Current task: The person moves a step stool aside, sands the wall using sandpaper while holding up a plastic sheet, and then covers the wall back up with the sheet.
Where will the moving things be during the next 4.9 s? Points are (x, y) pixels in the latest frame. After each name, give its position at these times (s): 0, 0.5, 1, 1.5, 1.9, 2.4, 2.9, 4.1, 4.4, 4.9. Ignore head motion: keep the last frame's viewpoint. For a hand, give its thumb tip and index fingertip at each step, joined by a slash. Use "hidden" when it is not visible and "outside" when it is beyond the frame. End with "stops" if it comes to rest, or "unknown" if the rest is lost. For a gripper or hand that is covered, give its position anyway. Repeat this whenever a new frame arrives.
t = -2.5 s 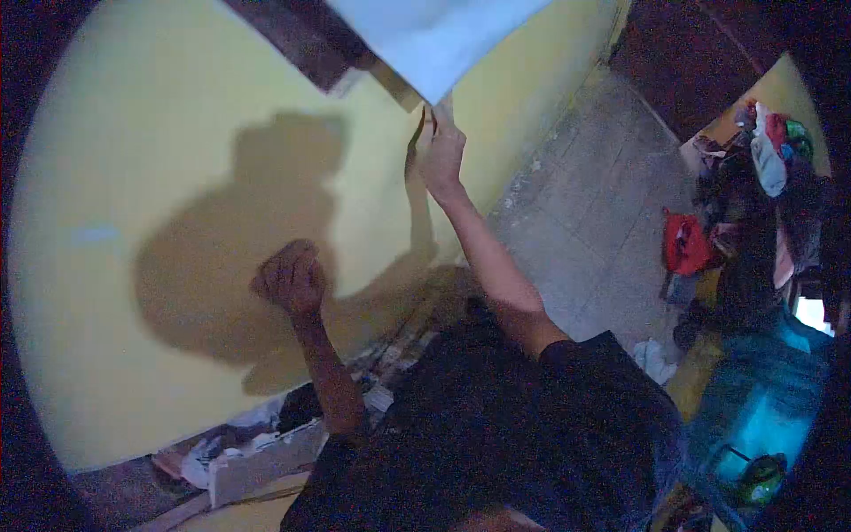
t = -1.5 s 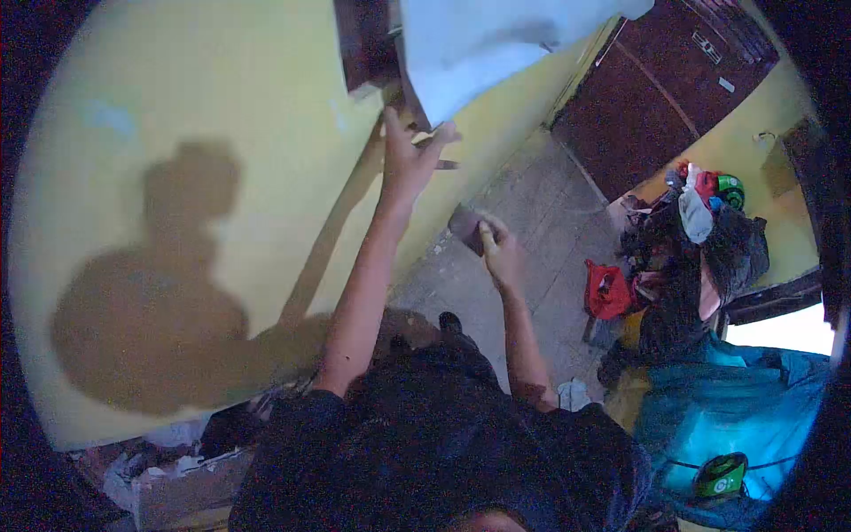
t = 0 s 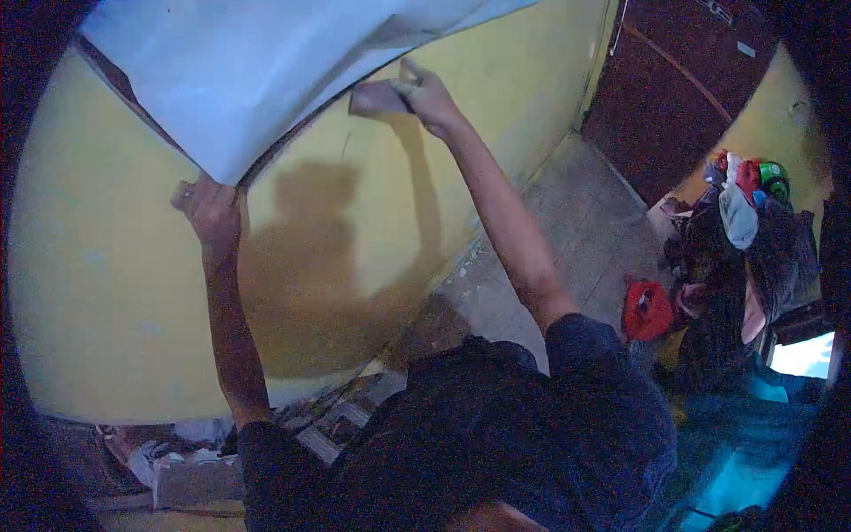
folded piece of sandpaper: (380, 97) (382, 83) (366, 116) (362, 107) (360, 111) (364, 121) (400, 188) (391, 288) (378, 295) (386, 140)
glossy white plastic sheet: (259, 64) (251, 89) (250, 102) (298, 93) (298, 99) (303, 101) (260, 109) stops
left hand: (241, 186)/(233, 173) (253, 189)/(257, 183) (258, 188)/(249, 178) (323, 126)/(309, 81) (307, 113)/(288, 59) (315, 131)/(289, 74) (333, 195)/(334, 160) (377, 286)/(370, 280) (362, 294)/(357, 283) (286, 264)/(229, 254)
right hand: (394, 84)/(396, 65) (387, 71)/(387, 69) (363, 94)/(363, 78) (352, 87)/(354, 72) (348, 90)/(356, 75) (360, 98)/(361, 83) (412, 168)/(405, 165) (397, 287)/(394, 276) (373, 295)/(371, 291) (382, 146)/(383, 137)

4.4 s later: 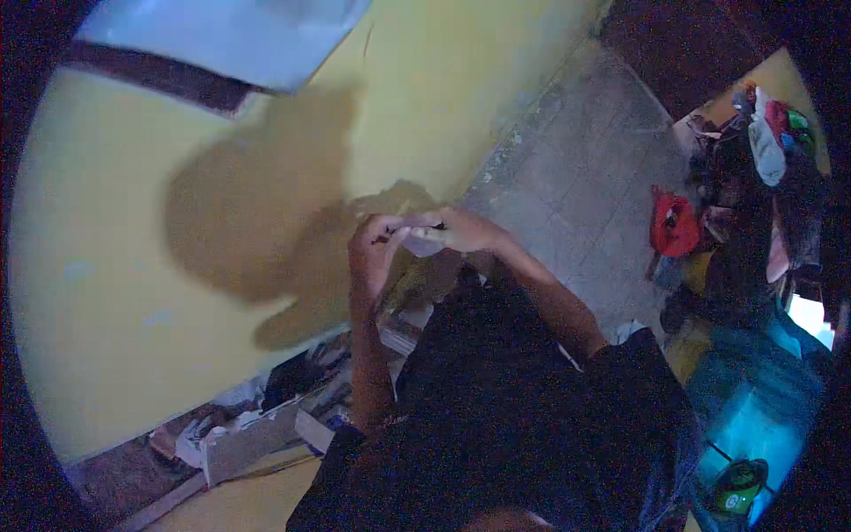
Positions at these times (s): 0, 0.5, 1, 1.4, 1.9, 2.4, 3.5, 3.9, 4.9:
folded piece of sandpaper: (420, 233) (423, 45) (330, 98) (349, 91) (346, 107) (348, 104) (356, 84) (331, 81) (385, 44)
left hand: (400, 233)/(393, 220) (305, 216)/(230, 221) (305, 182)/(242, 194) (302, 183)/(240, 191) (306, 183)/(250, 189) (307, 183)/(247, 192) (308, 180)/(243, 186) stops
right hand: (416, 236)/(410, 228) (419, 53)/(417, 42) (344, 119)/(331, 85) (354, 112)/(346, 82) (346, 131)/(343, 99) (350, 129)/(339, 103) (339, 123)/(324, 98) (351, 94)/(346, 62) (372, 73)/(368, 48)

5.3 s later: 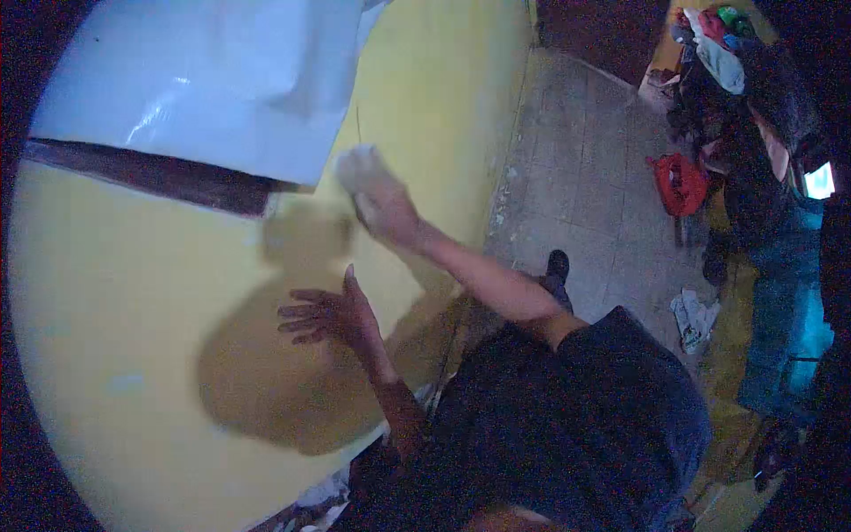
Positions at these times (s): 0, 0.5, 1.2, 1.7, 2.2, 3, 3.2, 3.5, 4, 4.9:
folded piece of sandpaper: (358, 168) (365, 153) (340, 195) (363, 151) (362, 148) (379, 148) (357, 165) (372, 150) (342, 197) (366, 161)
left hand: (348, 260)/(286, 284) (354, 276)/(296, 302) (355, 269)/(300, 288) (349, 276)/(296, 298) (357, 275)/(299, 294) (363, 277)/(303, 302) (361, 274)/(299, 296) (360, 280)/(302, 303) (360, 279)/(303, 304) (357, 291)/(306, 313)
right hand: (363, 173)/(349, 158) (365, 197)/(353, 167) (347, 229)/(327, 201) (358, 191)/(340, 169) (361, 187)/(347, 161) (373, 183)/(355, 165) (365, 186)/(348, 167) (368, 185)/(352, 165) (359, 195)/(349, 170) (361, 194)/(351, 177)

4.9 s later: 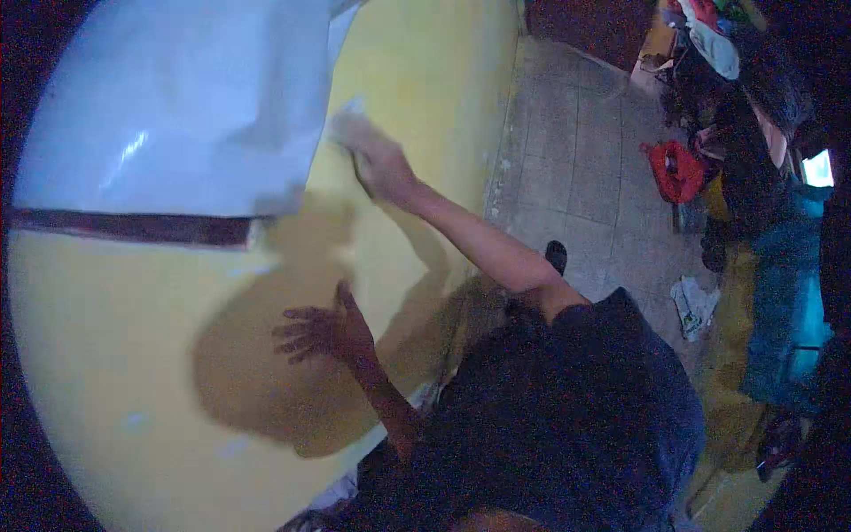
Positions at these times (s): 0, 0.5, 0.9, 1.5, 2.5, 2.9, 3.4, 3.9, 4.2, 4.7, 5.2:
folded piece of sandpaper: (348, 124) (327, 205) (333, 214) (298, 270) (301, 266) (288, 283) (364, 251) (351, 275) (368, 235) (278, 238) (350, 221)
left hand: (343, 285)/(282, 315) (344, 301)/(288, 328) (344, 319)/(291, 343) (331, 319)/(289, 333) (329, 317)/(283, 332) (325, 318)/(283, 331) (348, 318)/(305, 332) (331, 322)/(297, 330) (341, 288)/(302, 294) (335, 295)/(308, 286) (346, 281)/(313, 268)
right hand: (343, 164)/(330, 143) (344, 218)/(322, 197) (336, 246)/(319, 233) (313, 291)/(286, 281) (309, 296)/(300, 263) (302, 300)/(285, 280) (358, 279)/(349, 260) (361, 290)/(352, 272) (373, 255)/(365, 233) (302, 260)/(283, 238) (348, 243)/(345, 219)

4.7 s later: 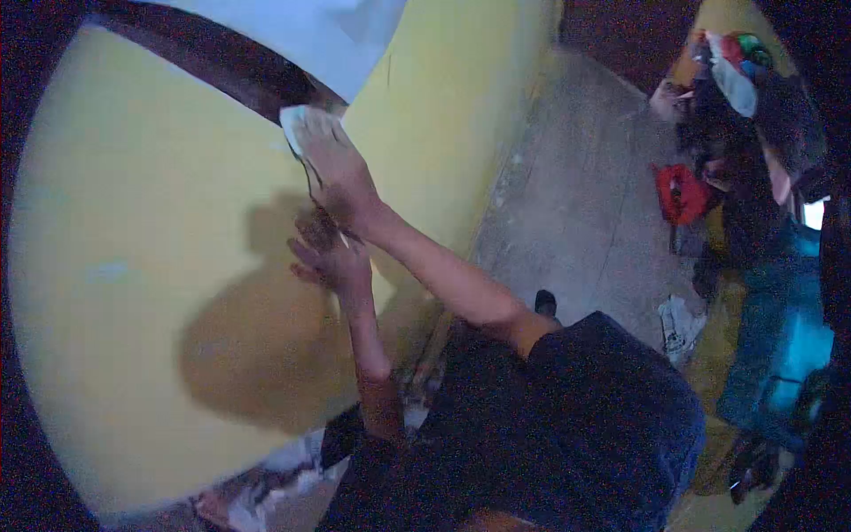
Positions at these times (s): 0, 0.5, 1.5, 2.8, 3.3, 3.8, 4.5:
folded piece of sandpaper: (302, 126) (379, 143) (391, 144) (416, 119) (399, 129) (408, 148) (408, 98)
left hand: (344, 228)/(316, 211) (361, 211)/(327, 187) (359, 197)/(317, 180) unknown
right hand: (322, 160)/(309, 123) (372, 167)/(375, 140) (389, 162)/(387, 143) (409, 136)/(410, 120) (394, 150)/(393, 126) (406, 169)/(405, 143) (403, 121)/(403, 95)

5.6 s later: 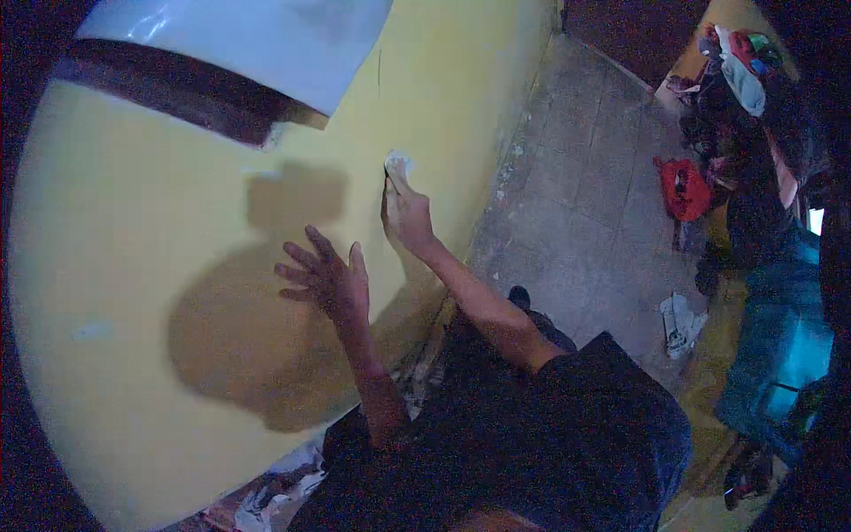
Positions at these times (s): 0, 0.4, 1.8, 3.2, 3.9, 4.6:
folded piece of sandpaper: (398, 166) (378, 150) (367, 129) (331, 155) (330, 110) (284, 137)
left hand: (356, 245)/(307, 228) (363, 250)/(317, 233) (318, 231)/(269, 215) unknown
right hand: (389, 190)/(391, 160) (374, 184)/(369, 152) (359, 157)/(359, 128) (333, 196)/(319, 166) (314, 164)/(308, 121) (290, 190)/(265, 153)

